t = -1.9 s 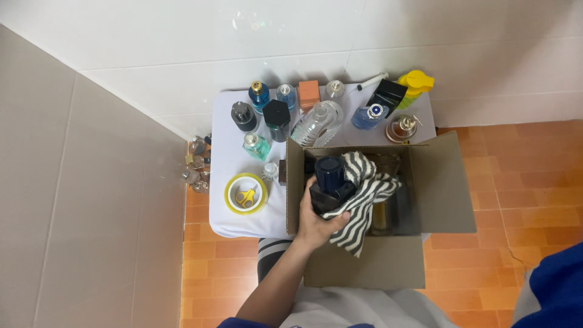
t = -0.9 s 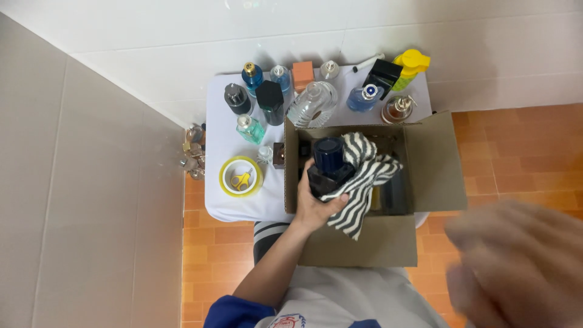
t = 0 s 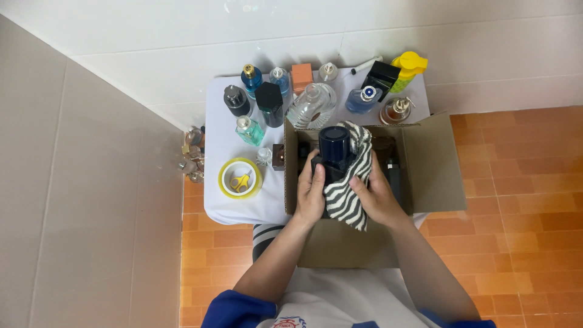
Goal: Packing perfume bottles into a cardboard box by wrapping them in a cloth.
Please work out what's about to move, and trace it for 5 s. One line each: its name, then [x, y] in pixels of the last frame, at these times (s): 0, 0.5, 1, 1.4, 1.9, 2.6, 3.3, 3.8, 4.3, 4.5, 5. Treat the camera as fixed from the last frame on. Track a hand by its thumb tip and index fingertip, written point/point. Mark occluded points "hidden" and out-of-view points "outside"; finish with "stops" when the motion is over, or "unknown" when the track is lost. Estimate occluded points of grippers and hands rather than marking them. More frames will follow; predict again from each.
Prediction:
dark navy square perfume bottle: [333, 158] [332, 156] [329, 155] [328, 156] [324, 151] [334, 156] [338, 156] [324, 154] [323, 155] [322, 153] [334, 148]
black and white striped cloth: [351, 180] [348, 182] [350, 174] [351, 172] [346, 169] [352, 171] [358, 171] [354, 165] [348, 169] [347, 169] [360, 165]
left hand: [318, 167]/[324, 149] [319, 160]/[320, 145] [323, 164]/[328, 154] [337, 173]/[324, 155] [316, 159]/[315, 136] [310, 167]/[332, 180] [315, 161]/[337, 162] [336, 167]/[325, 153] [320, 159]/[320, 155] [318, 158]/[318, 153] [332, 155]/[331, 149]
right hand: [351, 176]/[359, 141] [350, 171]/[347, 146] [348, 165]/[346, 160] [342, 171]/[345, 152] [338, 170]/[340, 155] [343, 168]/[348, 144] [342, 176]/[351, 148] [353, 155]/[349, 156] [339, 168]/[340, 166] [349, 163]/[345, 170] [361, 158]/[353, 164]

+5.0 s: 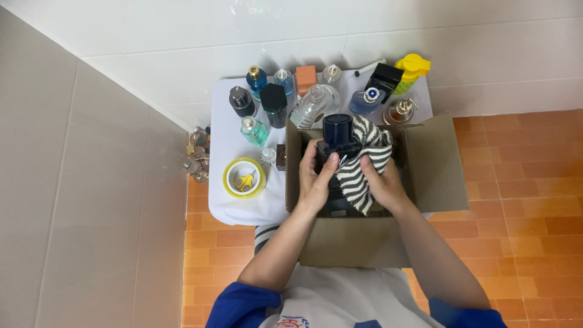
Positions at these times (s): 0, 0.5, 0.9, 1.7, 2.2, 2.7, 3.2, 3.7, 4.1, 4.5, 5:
dark navy square perfume bottle: [337, 145] [337, 159] [338, 159] [332, 157] [339, 156] [333, 157] [334, 152] [336, 157] [327, 163] [333, 162] [334, 156]
black and white striped cloth: [363, 162] [367, 164] [362, 172] [354, 173] [350, 179] [364, 167] [360, 169] [354, 175] [356, 167] [356, 178] [369, 170]
left hand: [334, 152]/[334, 145] [328, 156]/[332, 135] [321, 154]/[340, 148] [314, 157]/[328, 167] [323, 159]/[335, 165] [342, 166]/[327, 153] [336, 165]/[329, 151] [313, 167]/[331, 176] [307, 159]/[325, 176] [309, 162]/[332, 162] [351, 179]/[331, 150]
right hand: [363, 156]/[355, 162] [357, 159]/[349, 159] [347, 182]/[354, 155] [351, 169]/[348, 156] [340, 181]/[346, 166] [360, 168]/[354, 155] [355, 175]/[353, 161] [338, 183]/[348, 163] [352, 170]/[352, 162] [333, 200]/[340, 164] [350, 193]/[356, 171]

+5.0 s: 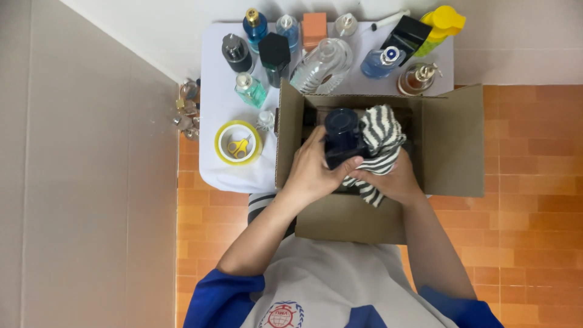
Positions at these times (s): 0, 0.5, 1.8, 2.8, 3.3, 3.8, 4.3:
dark navy square perfume bottle: [343, 137] [270, 110] [212, 14] hidden hidden [219, 31] [219, 31]
black and white striped cloth: [378, 149] [389, 142] [384, 144] [400, 142] [420, 137] [418, 138] [415, 139]
left hand: [360, 162]/[339, 126] [305, 135]/[265, 96] [223, 35]/[214, 12] [250, 52]/[266, 39] [341, 144]/[344, 132] [367, 161]/[336, 147] [362, 174]/[341, 157]
right hand: [354, 173]/[363, 148] [391, 141]/[390, 135] [390, 152]/[388, 145] [417, 146]/[410, 131] [437, 149]/[430, 130] [433, 147]/[428, 129] [429, 144]/[423, 130]

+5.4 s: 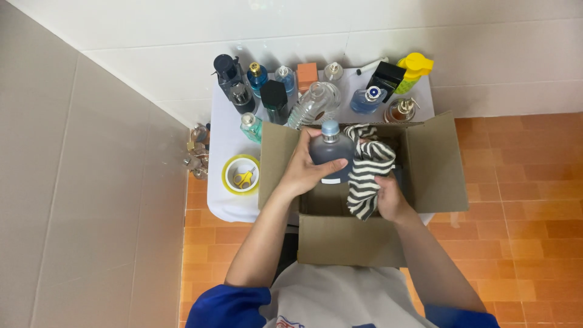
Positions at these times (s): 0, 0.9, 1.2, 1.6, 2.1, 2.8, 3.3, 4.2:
black and white striped cloth: [368, 169] [361, 173] [366, 169] [365, 169] [372, 172] [381, 171] stops
frosted grey-blue perfume bottle with light blue cap: [332, 155] [340, 149] [343, 147] [340, 147] [355, 152] [371, 159] [368, 161] [354, 158]
left hand: [348, 164]/[326, 135] [350, 156]/[329, 128] [347, 151]/[332, 124] [342, 152]/[321, 136] [337, 157]/[337, 136] unknown
right hand: [370, 177]/[364, 158] [348, 169]/[352, 163] [353, 162]/[355, 168] [354, 160]/[357, 171] [345, 180]/[350, 156] [366, 180]/[373, 160] [364, 183]/[374, 165] [359, 168]/[354, 162]

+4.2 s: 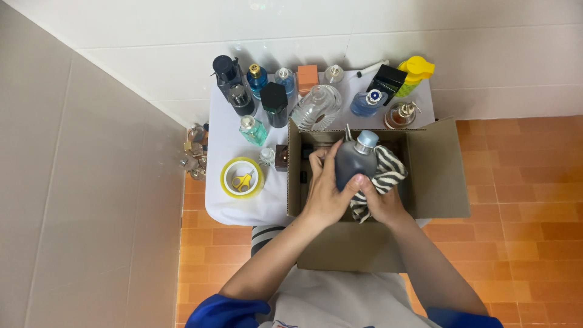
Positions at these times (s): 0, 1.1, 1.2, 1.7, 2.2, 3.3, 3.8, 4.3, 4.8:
black and white striped cloth: [382, 175] [375, 172] [372, 173] [384, 167] [374, 168] [372, 164] [367, 168] [367, 168] [361, 170]
frosted grey-blue perfume bottle with light blue cap: [356, 162] [345, 169] [346, 170] [347, 170] [336, 166] stops
left hand: [360, 178]/[338, 143] [341, 168]/[341, 150] [340, 168]/[340, 152] [340, 162]/[342, 153] [339, 162]/[331, 146] [338, 160]/[328, 144] [332, 161]/[318, 151] [333, 159]/[320, 150] [335, 160]/[324, 151]
right hand: [361, 172]/[355, 166] [361, 174]/[362, 177] [354, 180]/[360, 179] [358, 165]/[369, 158] [352, 166]/[354, 166] [357, 157]/[358, 166] [349, 162]/[351, 160] [350, 163]/[353, 165] [343, 172]/[348, 178]

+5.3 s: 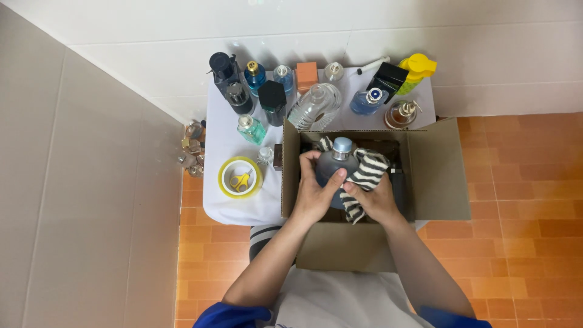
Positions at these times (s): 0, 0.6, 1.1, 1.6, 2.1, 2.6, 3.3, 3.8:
left hand: [343, 169]/[323, 153] [334, 164]/[331, 148] [339, 173]/[332, 146] [352, 177]/[341, 155] [331, 166]/[335, 157] [333, 166]/[332, 166] [327, 161]/[329, 163] [326, 157]/[330, 161]
right hand: [342, 180]/[348, 173] [344, 179]/[346, 169] [343, 184]/[347, 165] [357, 159]/[358, 173] [356, 165]/[356, 167] [355, 166]/[358, 175] [336, 187]/[347, 188] [349, 183]/[351, 183]

